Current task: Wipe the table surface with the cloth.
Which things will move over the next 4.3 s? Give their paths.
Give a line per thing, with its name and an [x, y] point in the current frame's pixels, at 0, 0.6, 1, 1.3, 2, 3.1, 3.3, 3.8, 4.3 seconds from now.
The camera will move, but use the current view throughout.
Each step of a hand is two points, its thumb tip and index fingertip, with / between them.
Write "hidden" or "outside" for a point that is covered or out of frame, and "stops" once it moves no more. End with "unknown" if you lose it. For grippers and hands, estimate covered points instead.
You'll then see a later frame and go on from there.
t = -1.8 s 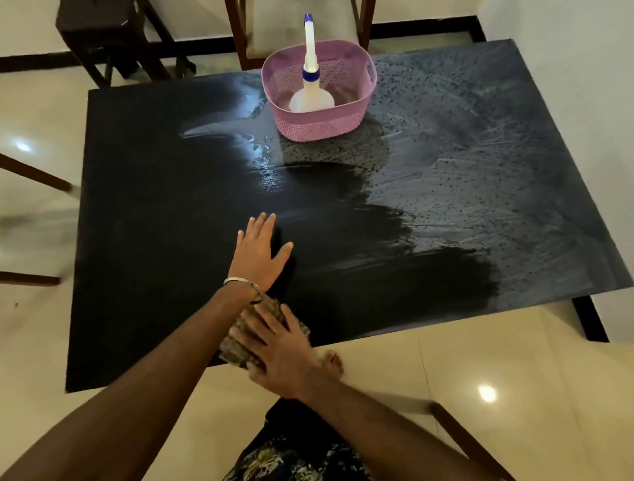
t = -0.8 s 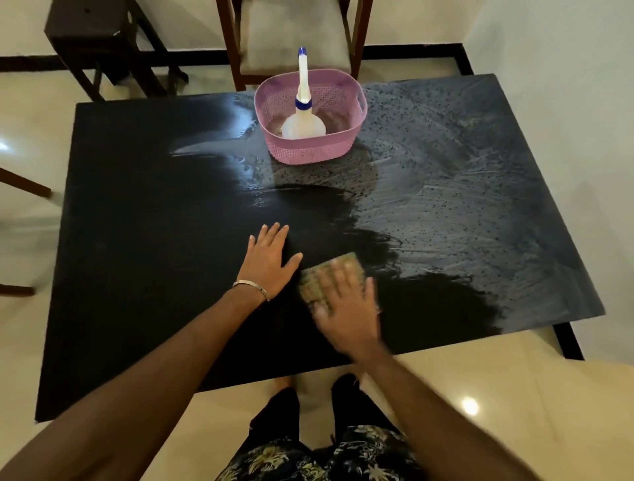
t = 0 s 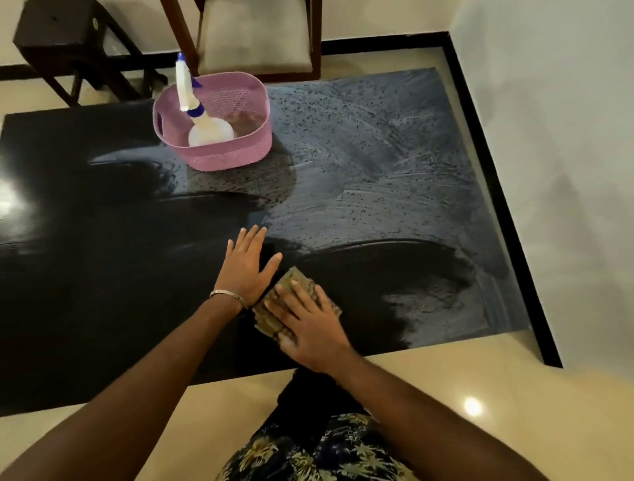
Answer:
folded olive checked cloth: [295, 307] [346, 319] [502, 299] [385, 323] [468, 203] [463, 183] [452, 150] [430, 88] [412, 80]
left hand: [277, 252]/[262, 226] [338, 258]/[328, 229] [352, 252]/[344, 222] [359, 247]/[351, 217] [360, 217]/[347, 189] [379, 192]/[365, 167] [374, 166]/[360, 143] [367, 114]/[357, 91] [358, 101]/[345, 80]
right hand: [285, 338]/[274, 302] [325, 345]/[329, 306] [479, 300]/[502, 285] [361, 336]/[375, 299] [452, 209]/[462, 187] [446, 187]/[457, 165] [436, 154]/[446, 133] [416, 90]/[425, 69] [394, 82]/[401, 62]

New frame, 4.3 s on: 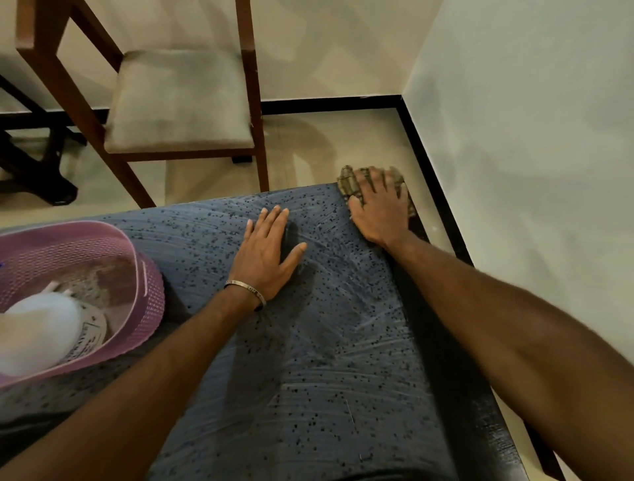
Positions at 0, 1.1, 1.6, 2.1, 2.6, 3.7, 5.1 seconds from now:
folded olive checked cloth: [374, 194] [332, 334] [411, 429] [329, 421] outside [479, 425] outside
left hand: [302, 240]/[283, 205] [258, 304]/[236, 267] [282, 344]/[261, 300] [260, 351]/[240, 305] [259, 369]/[239, 322] [240, 426]/[216, 373] outside
right hand: [351, 198]/[359, 169] [322, 367]/[314, 318] [390, 460]/[384, 403] [321, 464]/[300, 410] outside [443, 421]/[468, 380] outside

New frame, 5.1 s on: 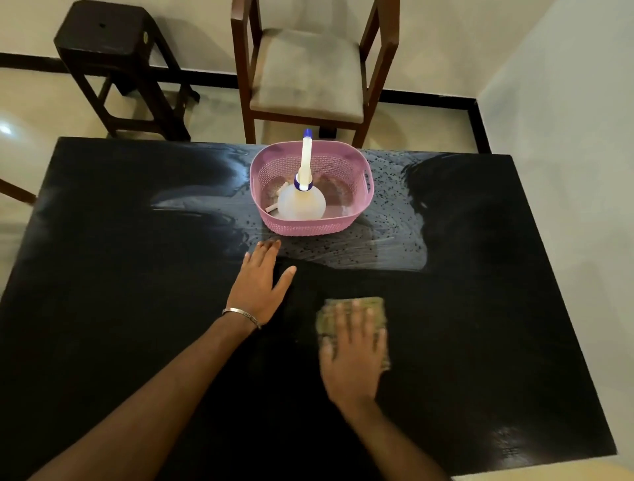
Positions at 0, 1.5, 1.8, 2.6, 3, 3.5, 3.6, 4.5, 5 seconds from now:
folded olive checked cloth: [353, 332] [365, 278] [421, 298] [403, 302] [210, 270] [191, 205] [188, 240] [212, 234] [359, 280]
left hand: [291, 263]/[278, 239] [206, 261]/[194, 236] [223, 266]/[210, 242] [166, 258]/[156, 232] [148, 240]/[138, 216] [120, 221]/[109, 200] [117, 220]/[108, 200] [151, 235]/[138, 212] [234, 251]/[216, 226]
right hand: [327, 342]/[343, 307] [342, 286]/[354, 259] [393, 296]/[413, 273] [371, 301]/[395, 282] [165, 284]/[179, 250] [156, 217]/[163, 186] [148, 256]/[154, 221] [178, 251]/[183, 218] [336, 295]/[341, 263]

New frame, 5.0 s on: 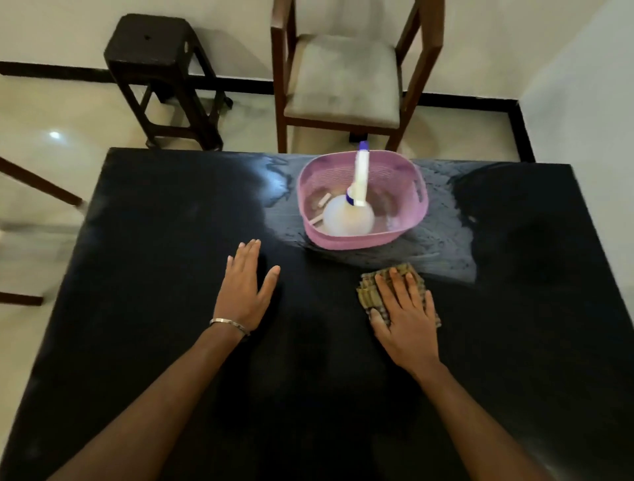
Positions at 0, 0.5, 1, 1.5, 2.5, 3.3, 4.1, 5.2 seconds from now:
folded olive checked cloth: [398, 298] [506, 306] [311, 375] [316, 378] [316, 378] [316, 378] [316, 378] [275, 189]
pink plastic basket with spray bottle: [362, 199] [362, 199] [362, 199] [358, 202] [275, 201] [147, 249] stops
left hand: [274, 266]/[256, 239] [314, 272]/[297, 246] [293, 245]/[282, 228] [314, 207]/[322, 215] [231, 231]/[230, 226] [89, 301]/[95, 290] [137, 305]/[160, 311] [256, 225]/[240, 207]
right hand: [376, 314]/[381, 280] [480, 304]/[504, 283] [304, 384]/[302, 346] [412, 201]/[412, 207] [321, 203]/[317, 206] [204, 245]/[200, 242] [247, 291]/[266, 268] [263, 207]/[265, 175]

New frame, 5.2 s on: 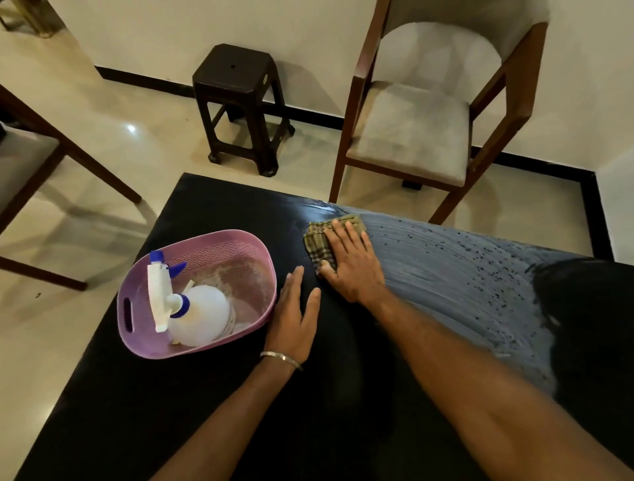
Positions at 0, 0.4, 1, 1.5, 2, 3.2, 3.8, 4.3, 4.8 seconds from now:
folded olive checked cloth: [337, 244] [509, 268] [402, 231] [575, 279] [315, 208] [432, 294] [569, 366] [562, 381] [397, 286]
left hand: [316, 289]/[301, 263] [347, 279]/[330, 246] [355, 263]/[345, 228] [366, 252]/[355, 218] [316, 256]/[307, 219] [383, 277]/[383, 243] [377, 291]/[375, 256] [388, 294]/[386, 259] [355, 272]/[349, 238]
right hand: [321, 263]/[329, 227] [486, 272]/[510, 254] [386, 244]/[395, 216] [547, 271]/[573, 262] [298, 221]/[302, 192] [407, 308]/[418, 271] [531, 361]/[565, 345] [540, 392]/[562, 359] [369, 296]/[382, 263]

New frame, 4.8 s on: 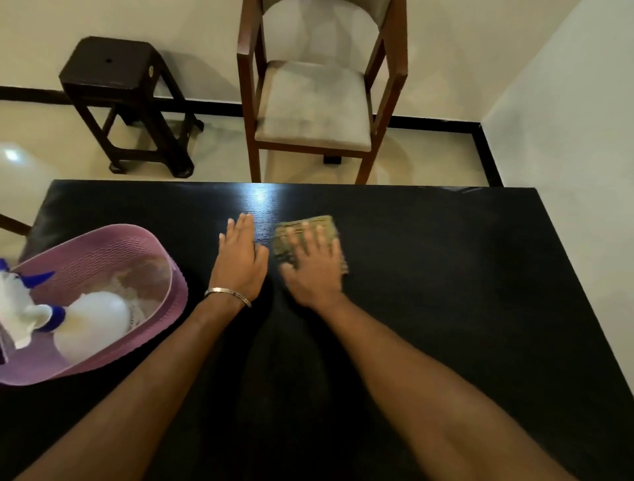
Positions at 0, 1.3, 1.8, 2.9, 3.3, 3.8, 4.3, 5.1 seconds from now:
folded olive checked cloth: [309, 248] [412, 201] [525, 212] [547, 369] [435, 454] [305, 475] outside outside
left hand: [258, 241]/[246, 210] [360, 219]/[348, 193] [414, 228]/[405, 202] [410, 344]/[389, 306] [338, 398]/[318, 352] [218, 447]/[200, 394] [214, 471]/[197, 418] outside
right hand: [283, 263]/[291, 229] [397, 216]/[395, 188] [504, 215]/[512, 193] [510, 371]/[539, 336] outside/[414, 425] outside/[287, 436] outside/[471, 460] outside

